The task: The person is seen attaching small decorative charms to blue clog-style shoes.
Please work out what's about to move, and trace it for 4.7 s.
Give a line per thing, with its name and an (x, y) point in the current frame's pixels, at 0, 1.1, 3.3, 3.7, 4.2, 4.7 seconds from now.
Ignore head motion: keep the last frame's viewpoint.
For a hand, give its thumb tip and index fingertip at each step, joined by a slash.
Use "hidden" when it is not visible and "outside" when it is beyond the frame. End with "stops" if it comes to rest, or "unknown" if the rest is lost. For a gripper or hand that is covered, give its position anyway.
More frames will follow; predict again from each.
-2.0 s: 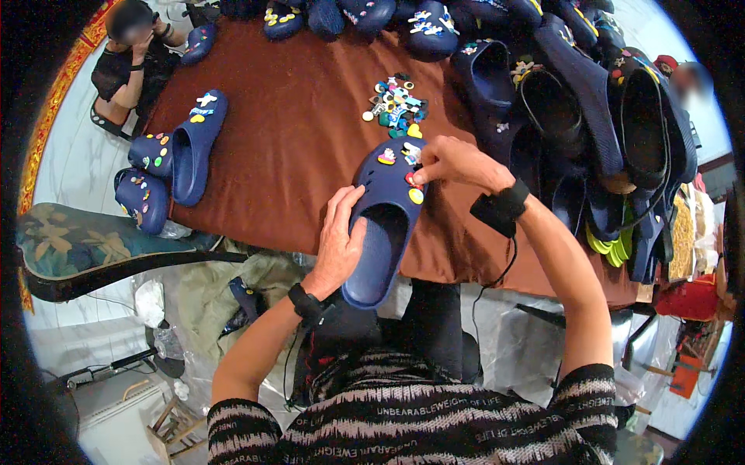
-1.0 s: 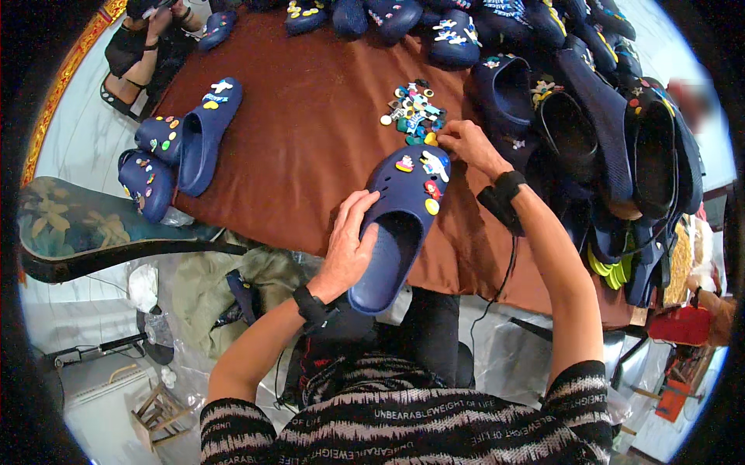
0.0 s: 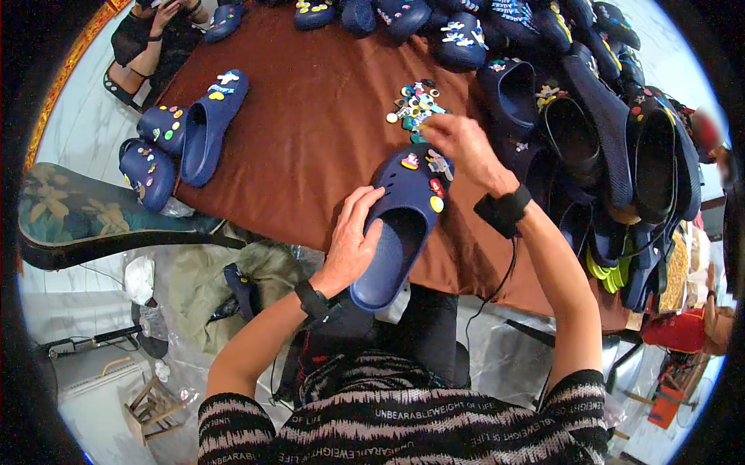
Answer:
right hand: (426, 134)/(428, 131) (394, 188)/(402, 182) (413, 175)/(397, 173) (415, 161)/(405, 153) (451, 131)/(446, 118) (430, 131)/(419, 116)

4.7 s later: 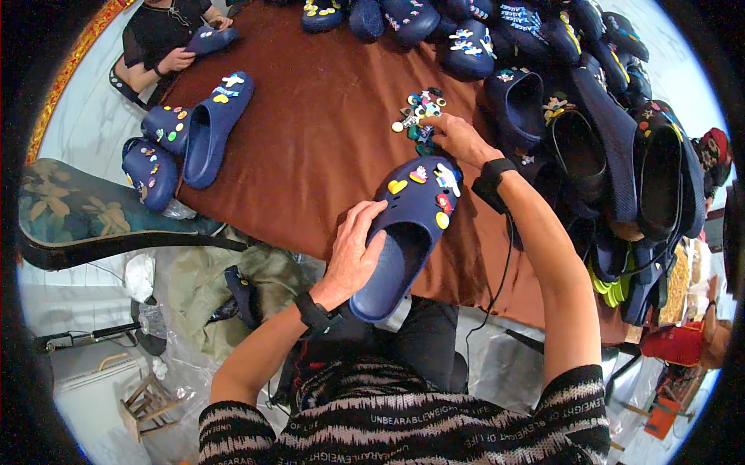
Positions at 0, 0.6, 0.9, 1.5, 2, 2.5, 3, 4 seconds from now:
yellow heart charm: (396, 187) (397, 186) (389, 187) hidden hidden (383, 189) stops
blue and white lettering charm: hidden (439, 121) (400, 166) (398, 202) (384, 208) (392, 197) (385, 212) (390, 208)
right hand: (432, 140)/(422, 125) (435, 119)/(435, 114) (405, 163)/(405, 164) (399, 197)/(400, 193) (389, 201)/(379, 197) (409, 197)/(397, 193) (400, 218)/(388, 207) (415, 204)/(402, 205)

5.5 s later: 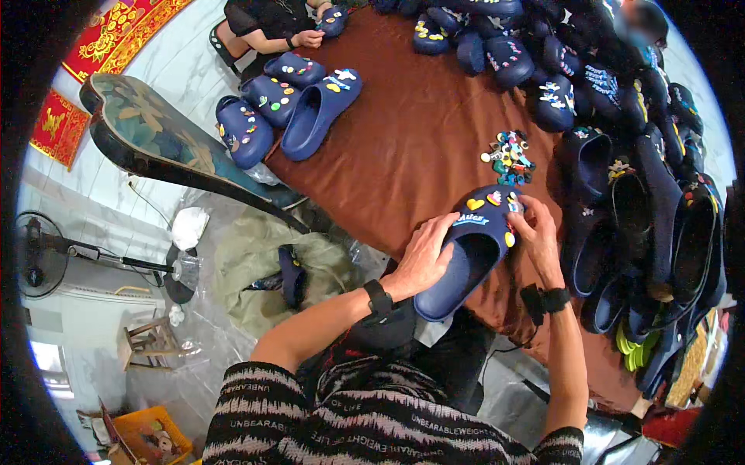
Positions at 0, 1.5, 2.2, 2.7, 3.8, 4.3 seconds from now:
navy clog with cartoon mouse charms: (470, 248) (346, 124) (354, 128) stops
navy clog: (587, 163) (587, 163) (587, 163) (588, 161) (557, 202) (498, 236)
yellow heart charm: (475, 203) (369, 89) stops
blue and white lettering charm: hidden hidden hidden hidden (563, 168) (533, 217)
left hand: (450, 246)/(454, 214) (341, 169)/(350, 148) outside outside (458, 248)/(465, 237) (474, 252)/(468, 206)
right hand: (512, 216)/(520, 199) (569, 285)/(569, 279) (618, 263)/(621, 254) (601, 202)/(604, 191) (538, 252)/(564, 233) (460, 282)/(463, 275)

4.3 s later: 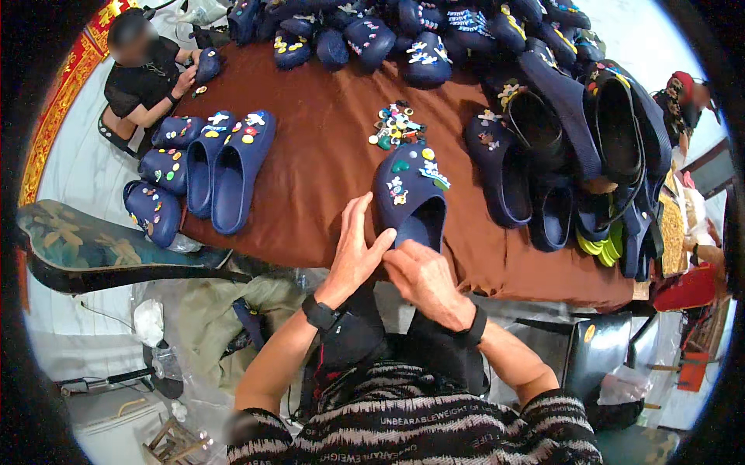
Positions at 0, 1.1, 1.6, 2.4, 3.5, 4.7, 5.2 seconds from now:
navy clog: (412, 207) (373, 217) (379, 214) hidden hidden (373, 216) (372, 216)
blue and white lettering charm: (434, 176) (392, 176) (415, 128) (403, 132) hidden hidden hidden
round yellow charm: (428, 153) (401, 157) (410, 156) (416, 148) hidden hidden hidden
green oblong charm: (441, 184) (399, 190) (407, 190) hidden hidden (416, 185) hidden
pale cartoon figure charm: (397, 191) (360, 188) (367, 186) hidden hidden (360, 188) (359, 188)
dark green heart charm: (400, 166) (369, 165) (377, 163) hidden hidden (369, 163) (368, 164)
small round gray charm: (413, 155) (385, 155) (393, 153) hidden hidden (386, 154) hidden
left hand: (392, 233)/(368, 194) (353, 221)/(357, 179) (354, 221)/(360, 179) unknown
right hand: (390, 267)/(390, 260) (414, 184)/(400, 173) (413, 130)/(414, 122) (411, 148)/(414, 153) (390, 145)/(391, 139) (422, 174)/(418, 172) (375, 148)/(375, 143)

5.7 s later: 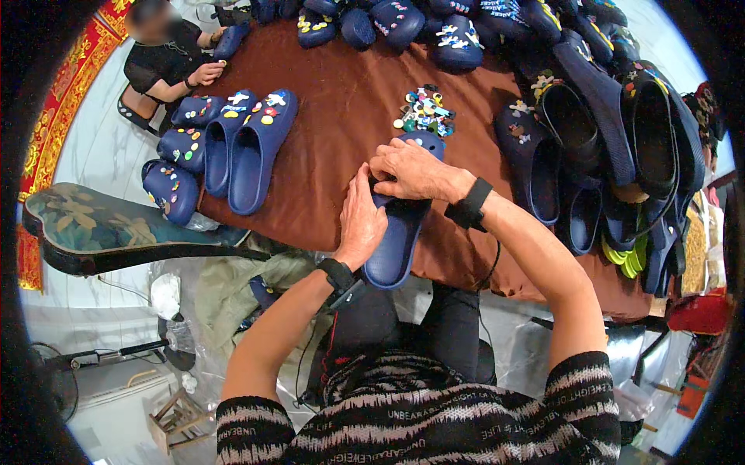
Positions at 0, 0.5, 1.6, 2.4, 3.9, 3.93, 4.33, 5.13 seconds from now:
dark green heart charm: hidden hidden hidden hidden (402, 150) (403, 150) (411, 137) (427, 111)
left hand: (377, 207)/(362, 165) (377, 204)/(365, 165) (382, 200)/(372, 169) (383, 206)/(369, 169) (381, 207)/(380, 171) stops
right hand: (377, 188)/(382, 177) (378, 184)/(390, 174) (380, 179)/(386, 179) (381, 172)/(377, 164) (404, 158)/(405, 150) (403, 160)/(405, 151) (399, 151)/(403, 143) (432, 104)/(425, 105)

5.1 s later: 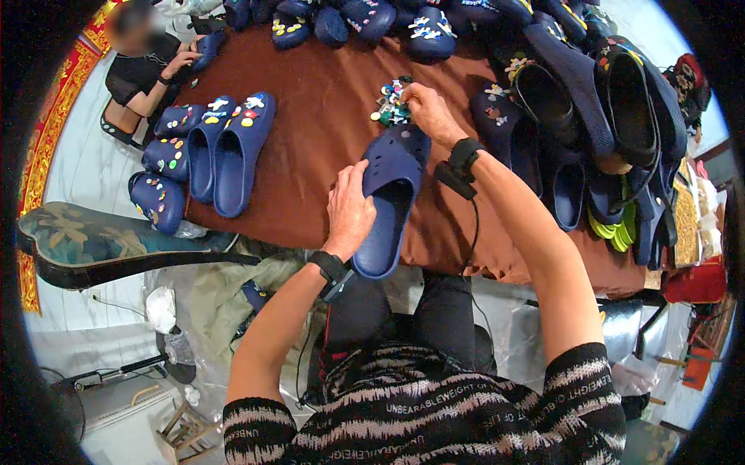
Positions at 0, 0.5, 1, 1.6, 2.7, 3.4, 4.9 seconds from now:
small round gray charm: (405, 134) (406, 135) hidden hidden hidden hidden (426, 105)
right hand: (408, 95)/(401, 96) (406, 133)/(411, 129) (401, 135)/(407, 137) (404, 131)/(408, 131) (401, 139)/(408, 132) (407, 136)/(414, 129) (423, 106)/(427, 108)

